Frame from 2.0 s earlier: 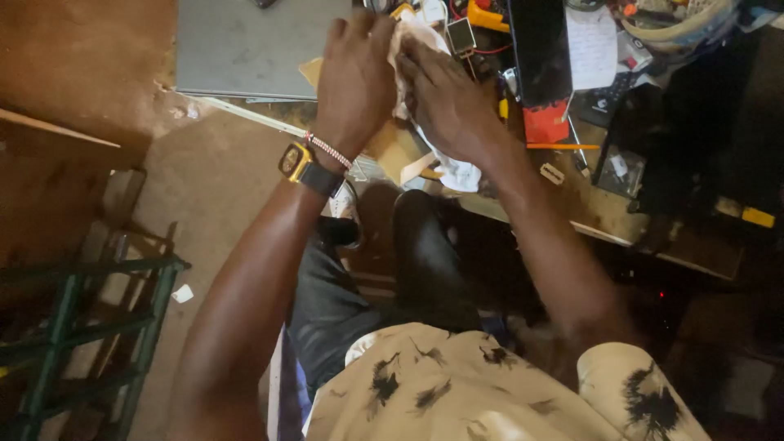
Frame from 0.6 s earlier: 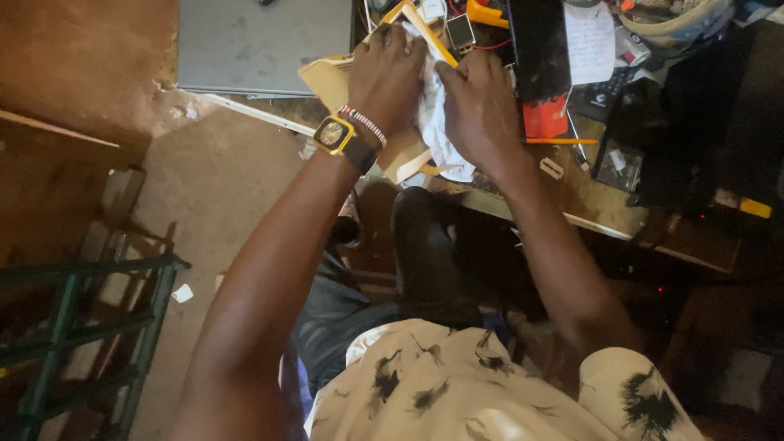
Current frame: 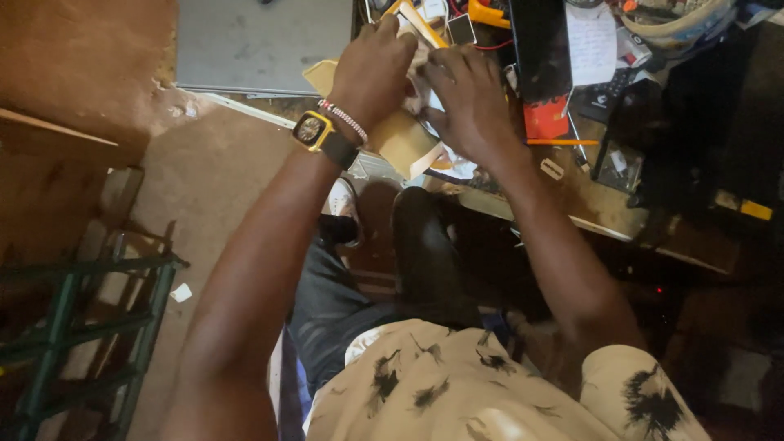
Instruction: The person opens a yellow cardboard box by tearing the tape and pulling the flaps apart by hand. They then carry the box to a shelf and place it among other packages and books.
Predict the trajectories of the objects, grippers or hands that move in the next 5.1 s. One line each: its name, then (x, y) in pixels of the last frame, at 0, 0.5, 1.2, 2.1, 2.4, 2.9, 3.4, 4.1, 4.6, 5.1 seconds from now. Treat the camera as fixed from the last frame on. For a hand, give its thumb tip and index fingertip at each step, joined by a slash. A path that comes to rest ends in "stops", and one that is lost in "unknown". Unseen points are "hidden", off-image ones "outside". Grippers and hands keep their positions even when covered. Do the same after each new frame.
white crumpled wrapping: (425, 91) (415, 62) (446, 92) (443, 82) (448, 88) (445, 83) (428, 75) (426, 78) (424, 78) (430, 80)
left hand: (406, 87)/(405, 54) (394, 90)/(391, 80) (428, 88)/(398, 71) (439, 90)/(408, 70) (429, 99)/(406, 68) (437, 107)/(408, 65) (433, 94)/(405, 59) (408, 68)/(413, 46) (407, 72)/(417, 47) (368, 61)/(362, 72)
right hand: (430, 110)/(425, 69) (421, 103)/(414, 76) (477, 111)/(498, 83) (457, 129)/(443, 120) (491, 140)/(489, 119) (471, 156)/(460, 132) (442, 104)/(430, 64) (445, 96)/(434, 64) (427, 90)/(434, 48) (469, 60)/(456, 46)

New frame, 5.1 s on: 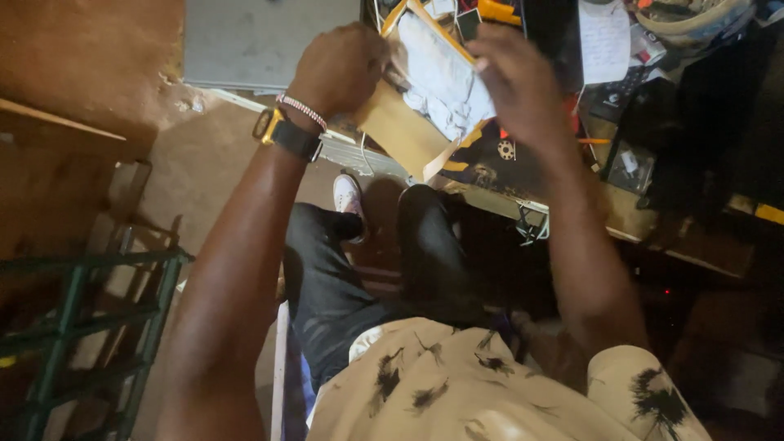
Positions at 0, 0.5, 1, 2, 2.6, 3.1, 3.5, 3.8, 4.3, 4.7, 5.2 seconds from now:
yellow cardboard box: (423, 96) (427, 94) (428, 78) (437, 77) (444, 77) (447, 79) stops
white crumpled wrapping: (439, 78) (439, 77) (440, 68) (446, 57) (460, 48) hidden hidden hidden hidden hidden hidden
left hand: (375, 59)/(369, 70) (385, 45)/(380, 65) (343, 31)/(374, 27) (390, 17)/(380, 25) (418, 5)/(402, 16) (423, 10)/(401, 6) (426, 15)/outside (427, 15)/outside stops
right hand: (479, 59)/(466, 44) (503, 105)/(493, 90) (497, 106)/(490, 94) (468, 147)/(477, 138) (488, 127)/(492, 128) (494, 123)/(495, 130) (494, 120)/(496, 126) (494, 124)/(493, 132) (488, 124)/(500, 122) (481, 126)/(494, 126) (479, 123)/(494, 123)

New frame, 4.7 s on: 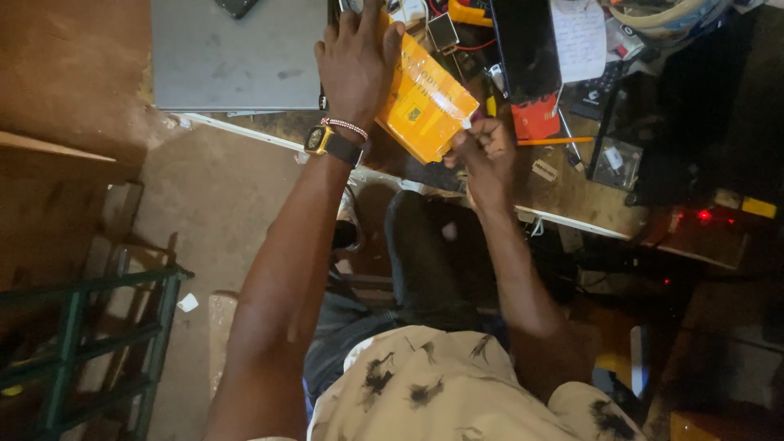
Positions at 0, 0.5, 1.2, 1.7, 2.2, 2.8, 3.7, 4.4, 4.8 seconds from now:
yellow cardboard box: (420, 93) (421, 93) (421, 94) (415, 93) (450, 104) (225, 212) outside outside outside
left hand: (396, 30)/outside (397, 29)/outside (393, 28)/(382, 0) (377, 26)/(370, 9) (374, 211)/(369, 189) (203, 250)/(241, 203) (47, 92)/(81, 30) outside outside
right hand: (458, 134)/(471, 133) (457, 130)/(472, 129) (464, 127)/(472, 107) (413, 183)/(495, 94) (444, 189)/(569, 144) (281, 312)/(326, 205) outside unknown

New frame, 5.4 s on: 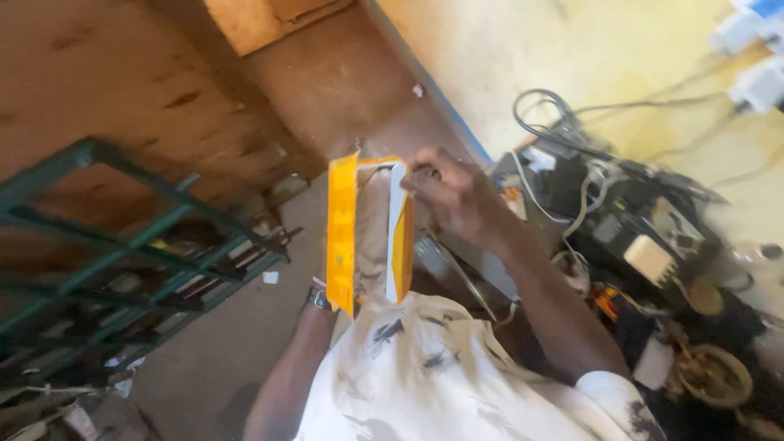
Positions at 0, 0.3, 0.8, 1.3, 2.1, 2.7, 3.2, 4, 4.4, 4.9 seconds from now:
yellow cardboard box: (369, 233) (270, 188) (190, 196) (172, 211) outside outside (4, 378) (133, 336) (96, 363) (73, 386)
white crumpled wrapping: (381, 233) (276, 186) (185, 155) (192, 200) outside outside outside (96, 307) hidden hidden
left hand: (340, 203)/(374, 201) (246, 183)/(269, 172) (213, 210)/(139, 177) (226, 222)/(96, 242) outside outside (4, 363)/outside (128, 320)/(96, 300) (86, 340)/(80, 311) (32, 369)/(43, 345)
right hand: (410, 188)/(408, 184) (281, 126)/(281, 128) (195, 156)/(178, 124) (178, 166)/(169, 161) outside outside outside (55, 290)/(79, 285) (26, 342)/(37, 340) (10, 361)/(24, 345)

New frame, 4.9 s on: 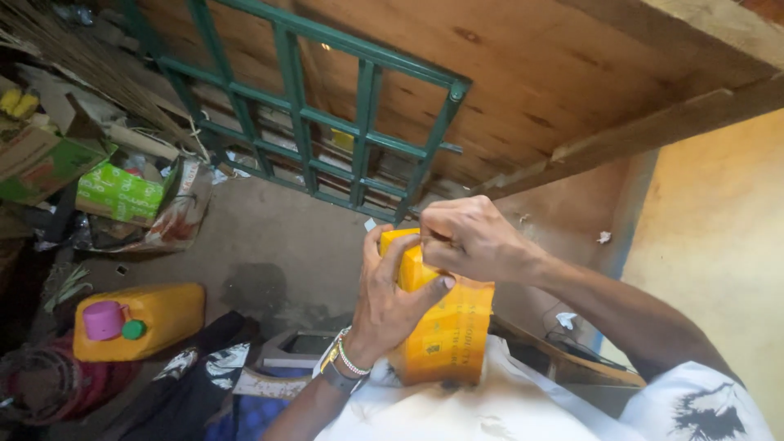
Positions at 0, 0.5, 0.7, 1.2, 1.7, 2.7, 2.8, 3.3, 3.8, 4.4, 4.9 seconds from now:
yellow cardboard box: (442, 309) (437, 297) (436, 290) (428, 283) (424, 278) (405, 268) (406, 267) (422, 285) (429, 286) (435, 275) (434, 277)
white crumpled wrapping: hidden hidden hidden hidden hidden hidden hidden (411, 240) (418, 236) (420, 225) hidden
left hand: (450, 281)/(424, 242) (446, 266)/(419, 233) (444, 261)/(413, 228) (429, 248)/(405, 221) (429, 227)/(417, 207) (400, 230)/(397, 194) (398, 234)/(395, 191) (422, 282)/(414, 205) (440, 263)/(423, 208) (448, 253)/(429, 198) (445, 243)/(431, 205)
right hand: (420, 244)/(444, 249) (409, 225)/(438, 225) (418, 224)/(436, 227) (430, 217)/(441, 224) (433, 198)/(428, 199) (415, 233)/(406, 205) (419, 239)/(415, 220) (418, 256)/(426, 230) (435, 231)/(439, 239) (444, 224)/(432, 209) (437, 213)/(433, 214)

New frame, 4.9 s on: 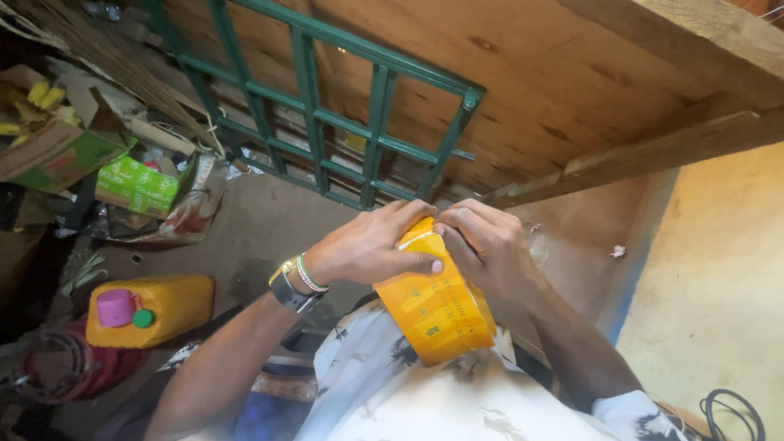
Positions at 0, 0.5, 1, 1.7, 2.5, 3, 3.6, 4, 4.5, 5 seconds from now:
yellow cardboard box: (434, 295) (411, 293) (419, 294) (421, 290) (408, 296) (403, 294) (400, 293) (395, 289) stops
left hand: (447, 262)/(435, 220) (413, 254)/(408, 225) (432, 261)/(420, 227) (442, 253)/(426, 228) (440, 266)/(423, 236) (421, 259)/(408, 242) (416, 255)/(401, 244) (406, 253)/(394, 244) (403, 246)/(394, 236) (399, 255)/(390, 244)
right hand: (440, 230)/(436, 231) (446, 284)/(449, 279) (452, 265)/(451, 268) (444, 263)/(448, 262) (437, 278)/(440, 274) (459, 282)/(456, 283) (460, 281)/(457, 283) (453, 292)/(453, 284) (480, 271)/(471, 286) (464, 284)/(458, 282)

